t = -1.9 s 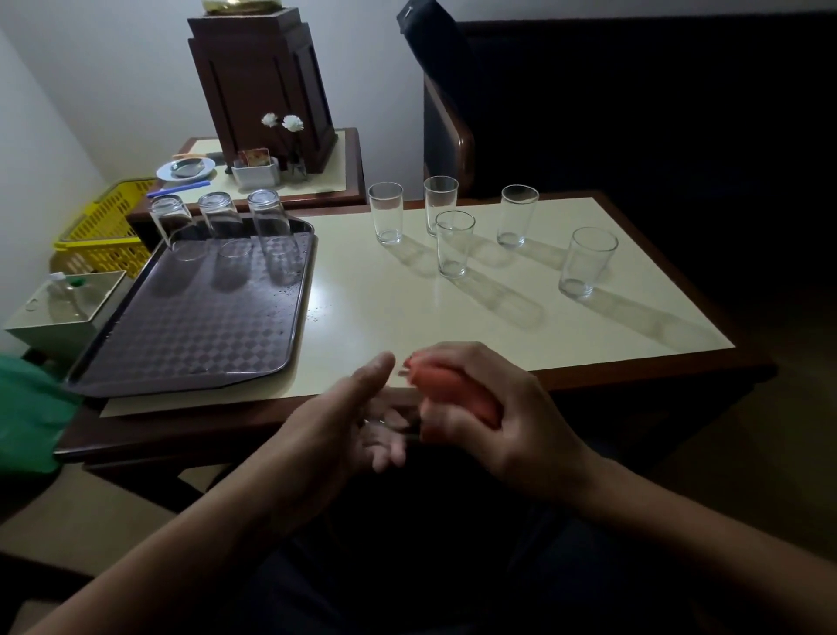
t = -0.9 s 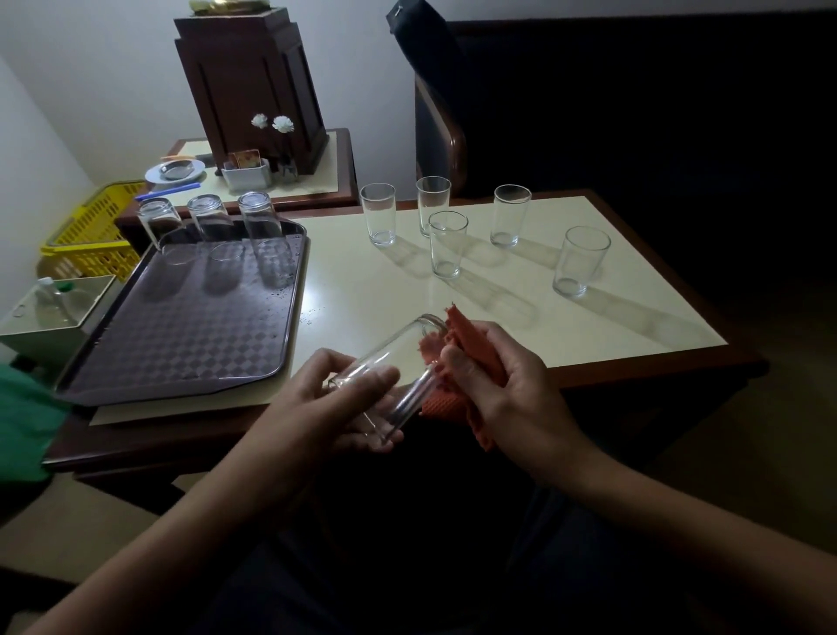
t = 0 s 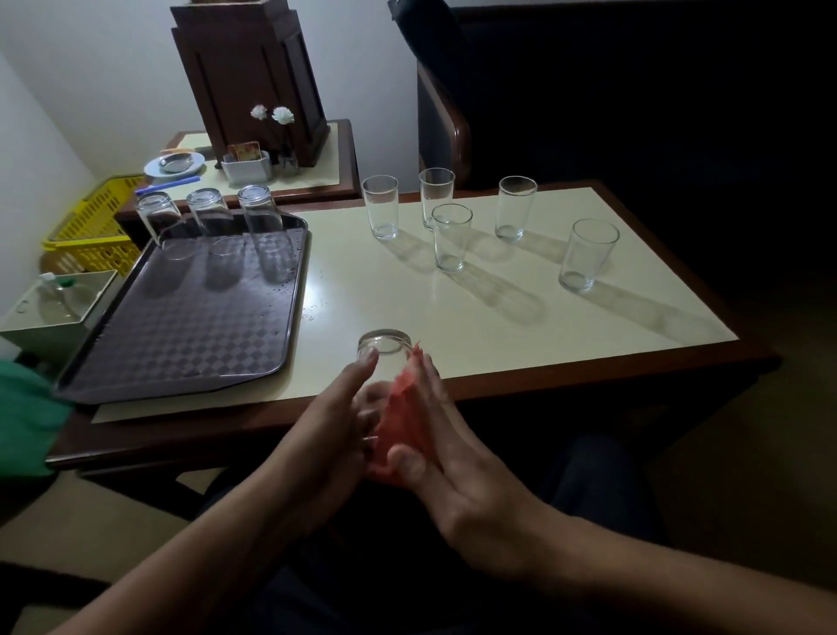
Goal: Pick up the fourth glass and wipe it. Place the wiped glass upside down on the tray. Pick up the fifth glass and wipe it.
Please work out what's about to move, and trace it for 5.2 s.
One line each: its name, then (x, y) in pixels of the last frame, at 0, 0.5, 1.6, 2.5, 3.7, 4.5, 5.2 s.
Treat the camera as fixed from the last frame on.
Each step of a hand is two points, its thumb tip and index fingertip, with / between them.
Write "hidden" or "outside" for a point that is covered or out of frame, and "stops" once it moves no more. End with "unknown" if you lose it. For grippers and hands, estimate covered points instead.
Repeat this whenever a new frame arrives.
red cloth: (402, 422) (412, 399) (479, 343) (420, 287) (552, 240) (408, 328) (392, 367)
clear drinking glass: (383, 386) (394, 414) (383, 361) (253, 248) stops
clear drinking glass: (451, 237) (451, 237) (451, 237) (451, 237) (468, 252) (386, 329) (387, 367)
left hand: (380, 352)/(417, 403) (382, 362)/(426, 367) (353, 345)/(360, 356) (257, 245)/(240, 212) (478, 288)/(466, 247) (380, 293)/(385, 306) (389, 399)/(380, 322)
right hand: (387, 450)/(410, 351) (415, 416)/(402, 351) (458, 335)/(458, 314) (428, 279)/(416, 264) (569, 227)/(568, 204) (457, 325)/(461, 312) (441, 392)/(396, 347)

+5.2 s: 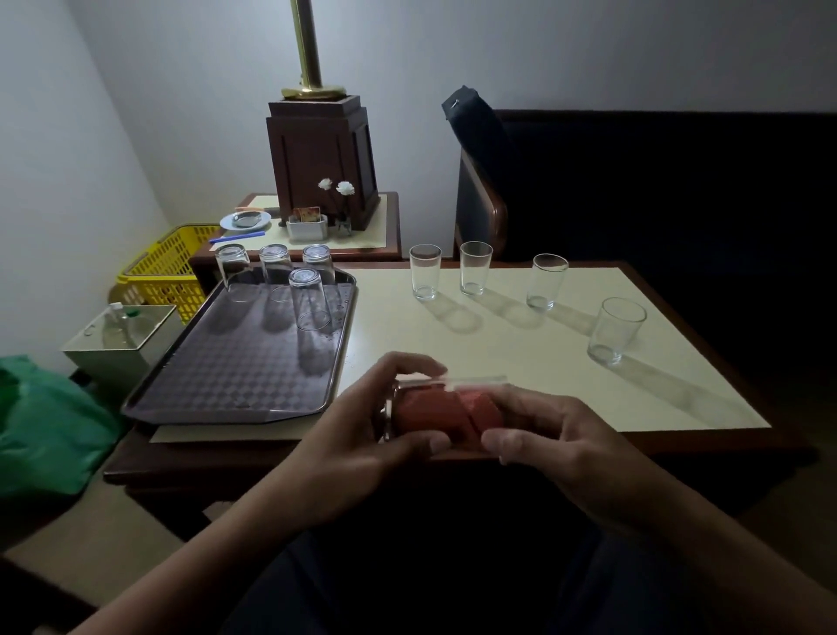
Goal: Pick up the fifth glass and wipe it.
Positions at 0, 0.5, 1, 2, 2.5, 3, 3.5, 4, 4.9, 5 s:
red cloth: (445, 414) (445, 415) (452, 425) (459, 421) (466, 412) (474, 408) (462, 419) (466, 422) (479, 426) (478, 422)
clear drinking glass: (442, 412) (455, 414) (461, 419) (458, 419) (463, 413) (469, 405) (455, 415) (456, 422) (446, 425) (443, 419)
left hand: (440, 442)/(436, 373) (445, 434)/(439, 375) (441, 399)/(454, 411) (445, 458)/(439, 401) (453, 440)/(434, 381) (435, 407)/(438, 395) (445, 430)/(441, 400) (438, 464)/(443, 394) (451, 476)/(433, 383) (439, 424)/(430, 402)
right hand: (486, 441)/(450, 396) (485, 460)/(452, 403) (495, 460)/(464, 416) (490, 447)/(466, 399) (496, 451)/(474, 403) (504, 451)/(484, 392) (492, 459)/(472, 398) (497, 447)/(472, 416) (500, 438)/(484, 417) (495, 448)/(485, 414)

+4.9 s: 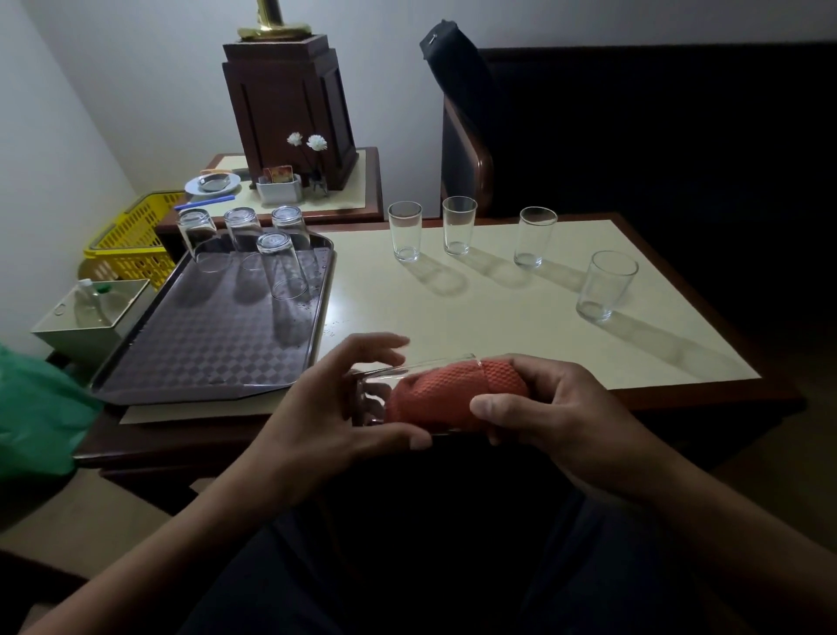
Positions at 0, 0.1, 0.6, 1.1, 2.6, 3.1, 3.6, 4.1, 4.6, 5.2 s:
red cloth: (455, 394) (455, 390) (420, 416) (435, 372) (467, 390) (471, 403) (477, 422) (489, 410) (476, 420) (459, 445)
clear drinking glass: (418, 395) (416, 388) (433, 414) (418, 374) (430, 418) (438, 406) (440, 403) (434, 436) (423, 427) (409, 431)
left hand: (426, 449)/(406, 350) (410, 395)/(405, 370) (421, 405)/(434, 401) (409, 414)/(395, 345) (426, 432)/(410, 412) (420, 418)/(409, 402) (418, 432)/(418, 372) (424, 404)/(401, 427) (409, 382)/(399, 413) (407, 397)/(413, 403)
right hand: (477, 406)/(461, 385) (473, 416)/(462, 381) (482, 409)/(436, 401) (495, 374)/(502, 398) (461, 425)/(449, 374) (479, 416)/(445, 374) (472, 404)/(456, 392) (501, 352)/(447, 400) (435, 477)/(443, 386) (442, 484)/(426, 409)

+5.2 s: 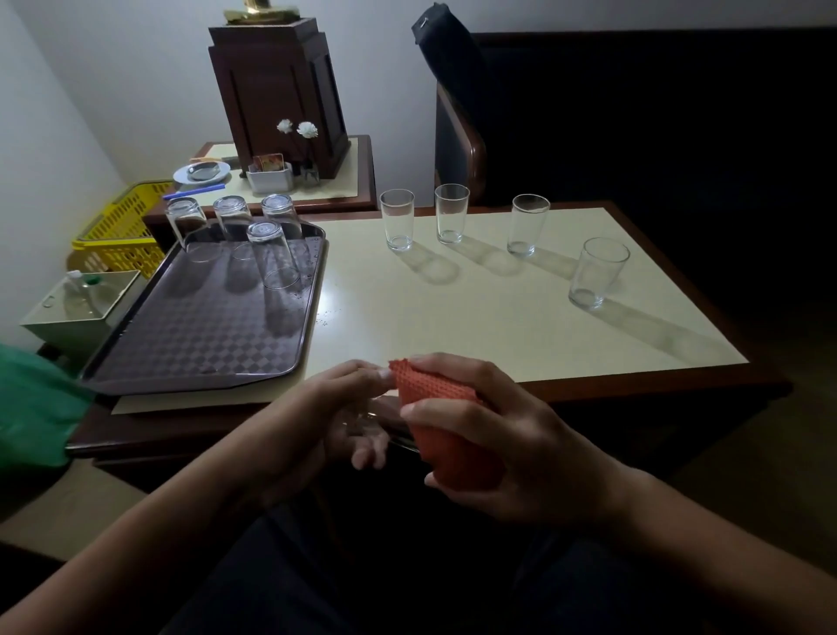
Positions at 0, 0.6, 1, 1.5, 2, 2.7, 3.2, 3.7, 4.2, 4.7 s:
red cloth: (449, 429) (486, 383) (482, 384) (477, 376) (473, 373) (457, 414) (457, 423) (468, 409) (446, 424) (477, 411)
clear drinking glass: (399, 416) (429, 416) (423, 411) (412, 391) (359, 381) (392, 405) (403, 422) (413, 417) (400, 422) (409, 411)
left hand: (396, 382)/(403, 389) (418, 400)/(416, 385) (411, 376)/(413, 389) (407, 385)/(411, 375) (358, 326)/(399, 357) (386, 441)/(383, 378) (404, 367)/(397, 380) (404, 359)/(398, 370) (406, 374)/(430, 410) (405, 354)/(411, 423)
right hand: (432, 467)/(415, 394) (445, 439)/(456, 362) (444, 448)/(446, 362) (435, 446)/(440, 363) (486, 334)/(452, 345) (452, 384)/(419, 388) (424, 487)/(412, 385) (430, 469)/(418, 386) (436, 459)/(410, 400) (446, 445)/(433, 376)

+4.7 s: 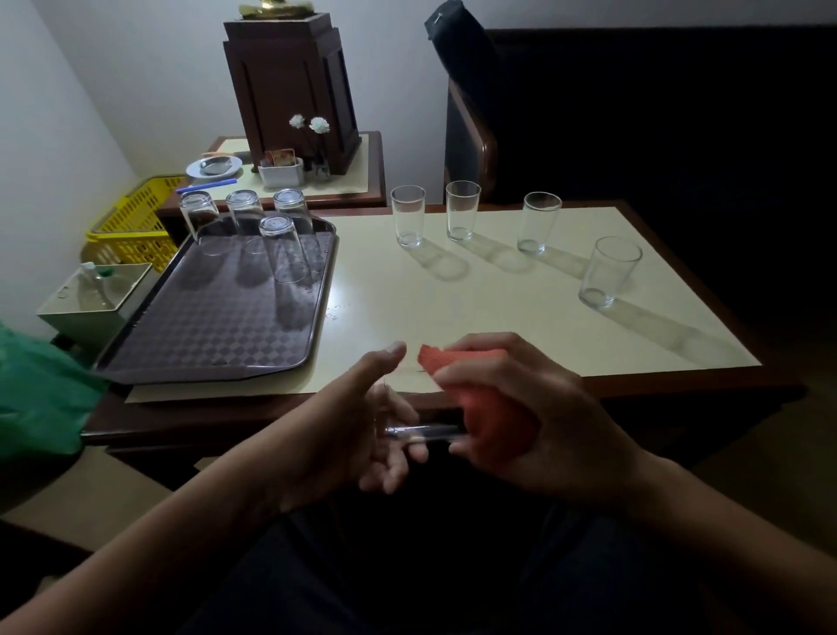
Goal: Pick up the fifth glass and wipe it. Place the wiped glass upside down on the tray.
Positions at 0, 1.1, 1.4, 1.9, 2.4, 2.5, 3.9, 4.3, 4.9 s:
red cloth: (489, 406) (482, 387) (485, 415) (490, 368) (487, 391) (494, 380) (464, 370) (428, 308) (388, 298)
clear drinking glass: (421, 405) (425, 389) (456, 410) (423, 383) (433, 399) (404, 370) (372, 336) (226, 266) (232, 247)
left hand: (418, 348)/(422, 417) (407, 346)/(416, 376) (465, 458)/(458, 380) (445, 422)/(416, 350) (453, 435)/(426, 370) (412, 352)/(380, 340) (371, 325)/(381, 343) (247, 277)/(213, 270) (249, 253)/(219, 243)
right hand: (458, 439)/(446, 370) (433, 433)/(443, 337) (495, 336)/(431, 425) (461, 395)/(458, 353) (482, 352)/(448, 393) (484, 353)/(455, 365) (436, 361)/(457, 334) (421, 299)/(426, 282) (398, 284)/(402, 278)

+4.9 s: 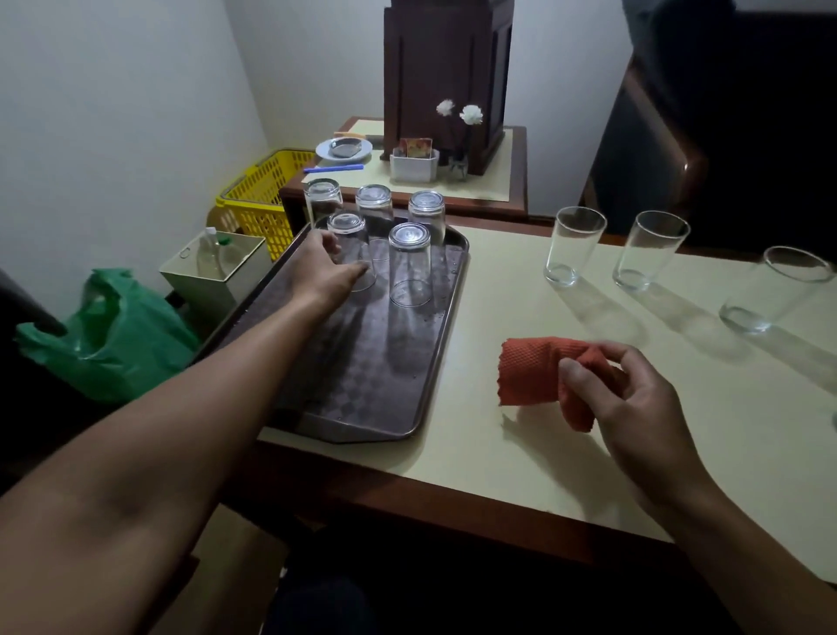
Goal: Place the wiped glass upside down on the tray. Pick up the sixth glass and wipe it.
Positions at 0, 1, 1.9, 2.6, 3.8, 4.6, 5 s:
red cloth: (549, 376) outside outside (719, 587) (767, 605) (742, 603) (733, 602)
clear drinking glass: outside outside outside (649, 539) (779, 617) (798, 633) outside
left hand: (368, 263)/(338, 245) outside/(810, 352) (828, 486)/outside (694, 476)/(617, 480) outside/(693, 510) outside/(704, 523) outside/(698, 522)
right hand: (570, 362)/(577, 353) outside outside outside/(789, 606) outside/(797, 578) outside/(762, 618) outside/(745, 625)

